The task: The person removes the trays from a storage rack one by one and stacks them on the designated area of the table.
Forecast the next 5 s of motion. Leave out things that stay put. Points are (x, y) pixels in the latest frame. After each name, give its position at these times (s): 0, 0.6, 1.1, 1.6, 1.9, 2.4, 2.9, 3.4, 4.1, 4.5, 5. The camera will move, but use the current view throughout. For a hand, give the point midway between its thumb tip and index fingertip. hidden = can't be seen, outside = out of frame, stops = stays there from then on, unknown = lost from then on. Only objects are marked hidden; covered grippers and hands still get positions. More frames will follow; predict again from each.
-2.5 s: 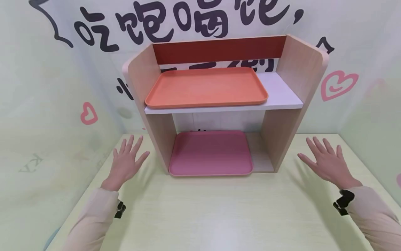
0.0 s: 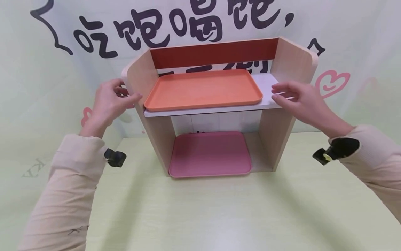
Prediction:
orange tray: (204, 89) (204, 89) (203, 89) (205, 90) (206, 92) (208, 95) (209, 95) (211, 95) (211, 95) (212, 98) (214, 100)
right hand: (265, 94) (252, 89) (249, 91) (251, 95) (253, 98) (256, 102) (257, 104) (258, 98) (256, 95) (258, 98) (262, 103)

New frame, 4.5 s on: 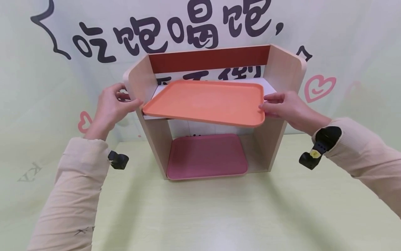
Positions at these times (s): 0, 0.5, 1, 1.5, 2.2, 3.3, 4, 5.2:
orange tray: (210, 101) (212, 103) (212, 103) (214, 105) (222, 110) (241, 153) (229, 195) (223, 211)
right hand: (253, 102) (257, 106) (254, 103) (258, 104) (271, 106) (306, 143) (280, 180) (262, 200)

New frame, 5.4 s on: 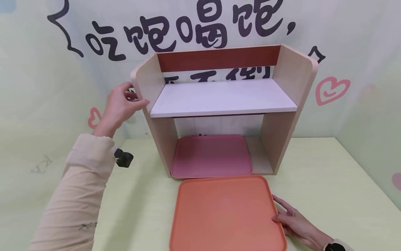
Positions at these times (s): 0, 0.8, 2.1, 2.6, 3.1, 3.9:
right hand: (266, 205) (265, 205) (253, 174) (244, 159) (243, 161) (245, 165)

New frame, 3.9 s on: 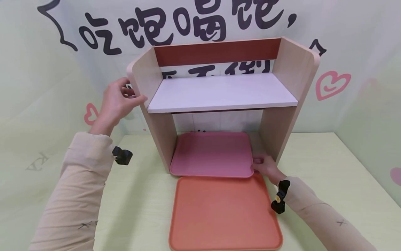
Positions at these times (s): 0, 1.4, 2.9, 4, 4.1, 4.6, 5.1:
pink tray: (213, 154) (217, 161) (217, 163) (218, 164) stops
right hand: (244, 161) (247, 176) (248, 159) (250, 161) stops

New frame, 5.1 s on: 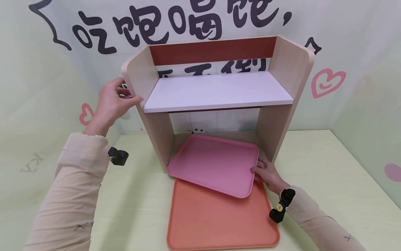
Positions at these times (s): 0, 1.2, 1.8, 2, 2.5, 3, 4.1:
pink tray: (217, 165) (218, 166) (219, 179) (220, 188) (221, 199) (221, 204) (222, 206)
right hand: (247, 162) (254, 163) (257, 171) (259, 176) (261, 186) (261, 189) (258, 189)

